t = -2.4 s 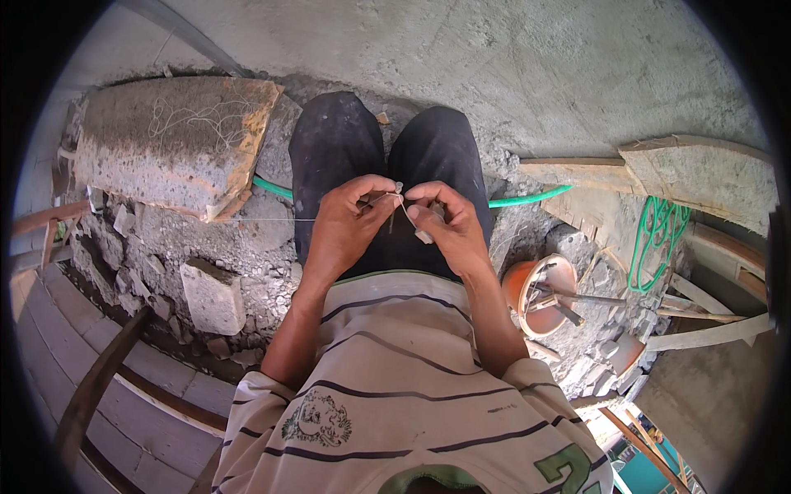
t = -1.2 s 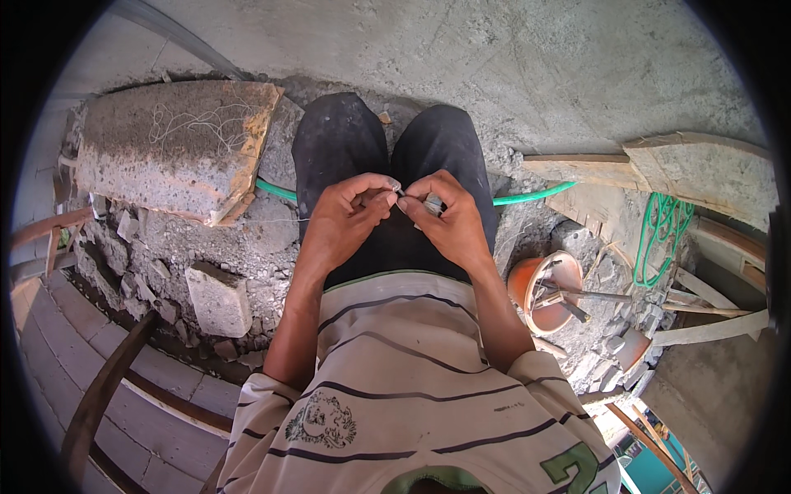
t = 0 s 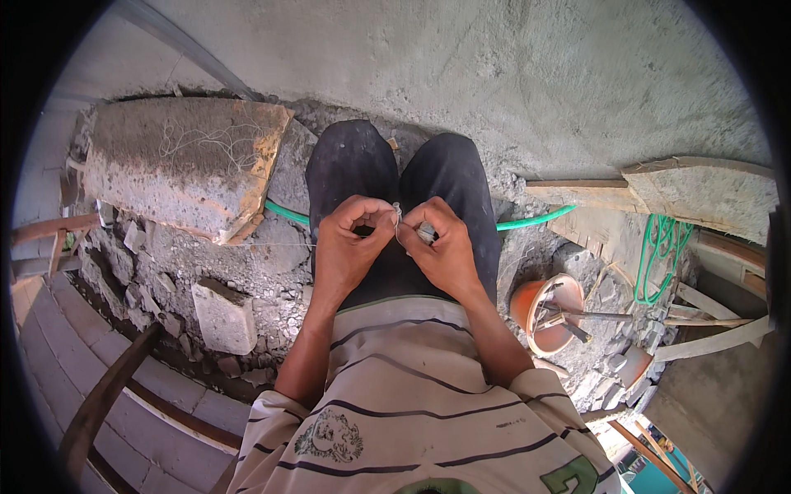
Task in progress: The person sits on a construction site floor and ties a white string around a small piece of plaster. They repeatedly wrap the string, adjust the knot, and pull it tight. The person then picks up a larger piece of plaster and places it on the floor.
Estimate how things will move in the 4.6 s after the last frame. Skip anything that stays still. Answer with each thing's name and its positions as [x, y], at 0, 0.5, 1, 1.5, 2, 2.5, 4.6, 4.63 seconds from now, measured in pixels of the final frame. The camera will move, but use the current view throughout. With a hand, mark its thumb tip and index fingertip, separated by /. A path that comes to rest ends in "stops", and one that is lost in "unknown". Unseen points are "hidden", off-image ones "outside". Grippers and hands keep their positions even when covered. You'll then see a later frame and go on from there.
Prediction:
small block spool wound with string: [426, 232] [417, 228] [408, 220] [402, 221] [403, 216] [411, 211] stops
thin metal nail: [398, 217] [391, 213] [382, 207] [378, 199] [372, 198] [382, 203] hidden hidden
white string tail of the spool: [303, 245] [299, 244] [298, 244] [297, 243] [296, 242] [369, 216] [386, 234] [387, 234]
left hand: [391, 217]/[390, 213] [377, 215]/[374, 209] [369, 213]/[366, 204] [378, 205]/[373, 199] [364, 202]/[360, 194] [365, 204]/[364, 194] [374, 215]/[374, 203] [375, 215]/[374, 203]
right hand: [405, 230]/[408, 229] [397, 222]/[408, 222] [393, 215]/[406, 212] [390, 214]/[399, 210] [384, 211]/[392, 205] [387, 210]/[392, 200] [377, 206]/[369, 193] [378, 206]/[371, 193]

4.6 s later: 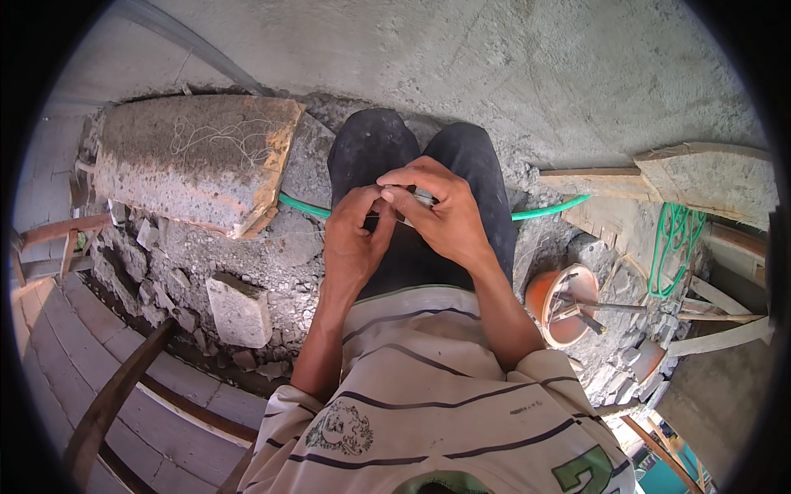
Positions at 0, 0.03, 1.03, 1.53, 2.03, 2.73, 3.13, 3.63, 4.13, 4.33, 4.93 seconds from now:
small block spool wound with string: [424, 195] [424, 195] [466, 200] [545, 242] [556, 309] [591, 287] [595, 219] [564, 183] [513, 196] [526, 215] [543, 194]
thin metal nail: hidden hidden [423, 148] [548, 204] hidden hidden hidden hidden hidden hidden hidden
white string tail of the spool: [402, 222] [402, 222] [423, 230] [491, 251] [512, 302] [509, 269] [489, 203] [523, 224] [505, 216] [506, 222] [519, 223]
left hand: [389, 203]/[388, 192] [389, 204]/[389, 192] [407, 219]/[407, 224] [445, 256]/[440, 252] [508, 301]/[503, 297] [471, 260]/[466, 258] [403, 201]/[408, 177] [514, 240]/[518, 239] [501, 219]/[488, 224] [482, 224]/[473, 239] [510, 241]/[505, 244]
right hand: [391, 194]/[384, 181] [393, 194]/[385, 181] [451, 163]/[447, 152] [566, 218]/[563, 213] [583, 297]/[581, 297] [599, 286]/[598, 279] [607, 232]/[606, 221] [578, 202]/[574, 175] [521, 212]/[524, 191] [547, 226]/[536, 208] [548, 215]/[560, 199]

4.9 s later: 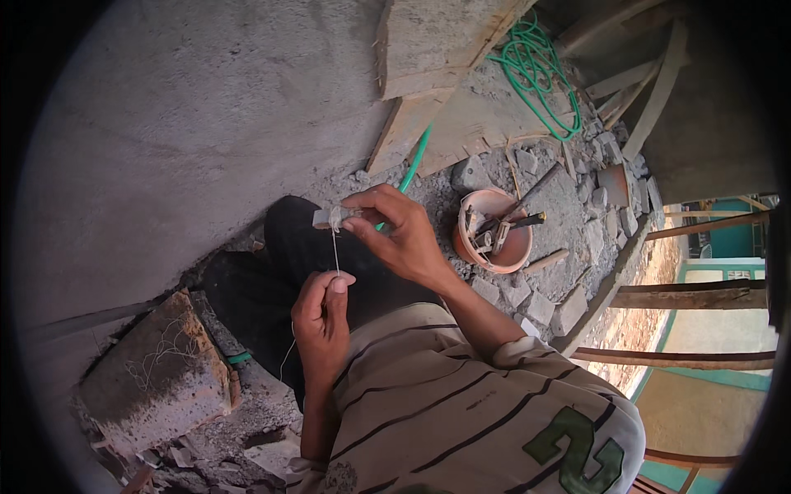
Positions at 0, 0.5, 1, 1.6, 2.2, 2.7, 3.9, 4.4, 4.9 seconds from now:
small block spool wound with string: [332, 219] [323, 222] [312, 251] [325, 305] [301, 257] [327, 322] [346, 289] [346, 289] [319, 231]
white string tail of the spool: [336, 259] [340, 270] [327, 283] [325, 279] [286, 344] [249, 328] [265, 353] [329, 284] [345, 257]
left hand: [340, 279]/[346, 280] [360, 309]/[359, 312] [304, 288]/[309, 301] [323, 284]/[337, 296] [365, 303]/[367, 300] [313, 299]/[322, 299] [341, 293]/[343, 300] [320, 284]/[324, 291] [357, 276]/[361, 276]
right hand: [353, 227]/[349, 206] [345, 227]/[341, 208] [337, 236]/[323, 233] [349, 263]/[335, 254] [341, 252]/[335, 234] [354, 278]/[341, 266] [358, 271]/[351, 266] [353, 266]/[347, 266] [340, 222]/[336, 219]

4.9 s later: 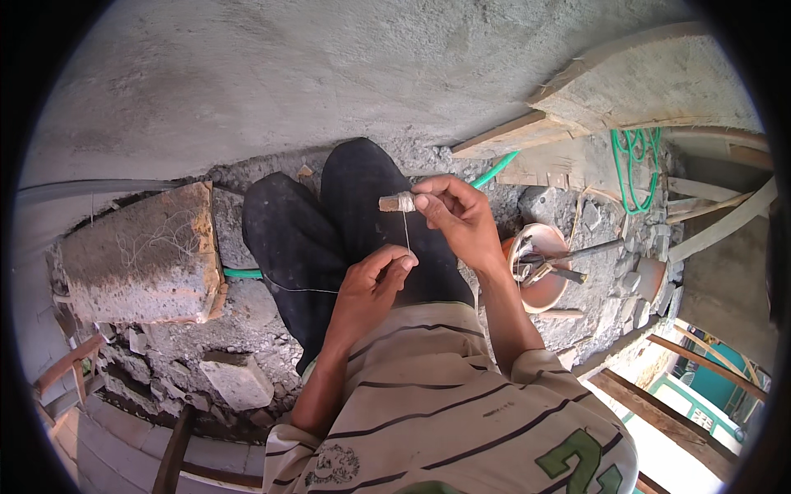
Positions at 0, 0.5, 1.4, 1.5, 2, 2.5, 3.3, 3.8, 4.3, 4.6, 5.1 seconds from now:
small block spool wound with string: [399, 203] [394, 227] [388, 207] stops
white string tail of the spool: [407, 237] [308, 261] [378, 256] [370, 261] [311, 290] [233, 336] [231, 319] [255, 299] [255, 298] [252, 306] [243, 322]
long tangled white string: [157, 242] [157, 242] [157, 242] [157, 242] [157, 242] [157, 242] [157, 242] [162, 241] [166, 289] [221, 348] [217, 409]
left hand: [409, 262]/[411, 262] [393, 231]/[389, 238] [360, 321]/[358, 318] [353, 326]/[351, 322] [358, 317]/[355, 314] [375, 294]/[370, 294] [232, 237]/[236, 236] [196, 237]/[201, 246] [204, 324]/[207, 320] [226, 358]/[229, 356] [212, 417]/[214, 413]
right hand: [420, 200]/[416, 193] [411, 230]/[407, 218] [406, 214]/[404, 199] [405, 213]/[404, 198] [411, 222]/[409, 189] [397, 290]/[379, 267] [401, 250]/[397, 248] [398, 246]/[396, 243] [396, 243]/[395, 242] [396, 240]/[395, 239] [397, 236]/[396, 234]

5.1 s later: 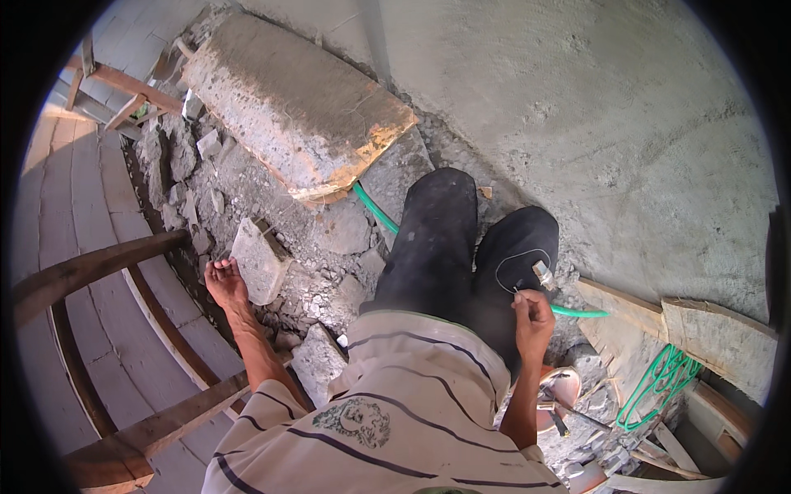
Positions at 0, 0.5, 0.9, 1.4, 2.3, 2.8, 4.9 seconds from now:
long tangled white string: [224, 266] [199, 262] hidden hidden hidden hidden [432, 238]
left hand: [208, 265]/[213, 265] [186, 263]/[187, 254] [253, 206]/[245, 202] [310, 168]/[304, 160] [313, 162]/[303, 165] [365, 192]/[363, 185] [486, 267]/[491, 262]
right hand: [519, 298]/[519, 296] [521, 296]/[521, 296] [523, 295]/[522, 295] [533, 311]/[535, 306] [550, 316]/[564, 305] [485, 280]/[494, 263] [504, 275]/[510, 273]

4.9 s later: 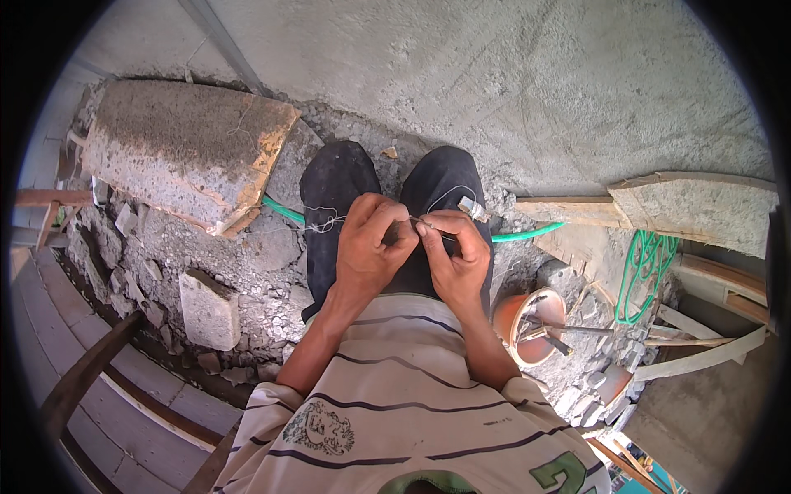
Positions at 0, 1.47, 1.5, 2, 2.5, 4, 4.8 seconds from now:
long tangled white string: [324, 220] [354, 244] [354, 242] [315, 238] [395, 288] [218, 396] [320, 301]
left hand: [403, 225]/[404, 218] [440, 255]/[444, 241] [443, 261]/[448, 247] [366, 277]/[362, 264] [328, 332]/[331, 305] [66, 356]/[69, 357] unknown
right hand: [424, 226]/[428, 221] [512, 268]/[517, 258] [493, 261]/[498, 247] [363, 265]/[349, 255] [469, 259]/[460, 230] [706, 286]/[705, 271] [677, 219]/[671, 209]

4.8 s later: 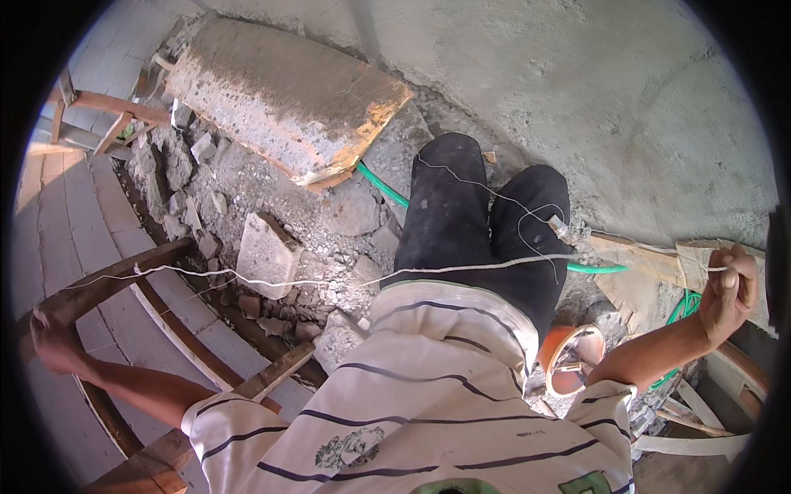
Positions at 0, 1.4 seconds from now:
long tangled white string: [408, 272] [445, 156]
left hand: [39, 303]/[36, 303] [312, 209]/[335, 200]
right hand: [726, 278]/[723, 269] [377, 275]/[376, 253]

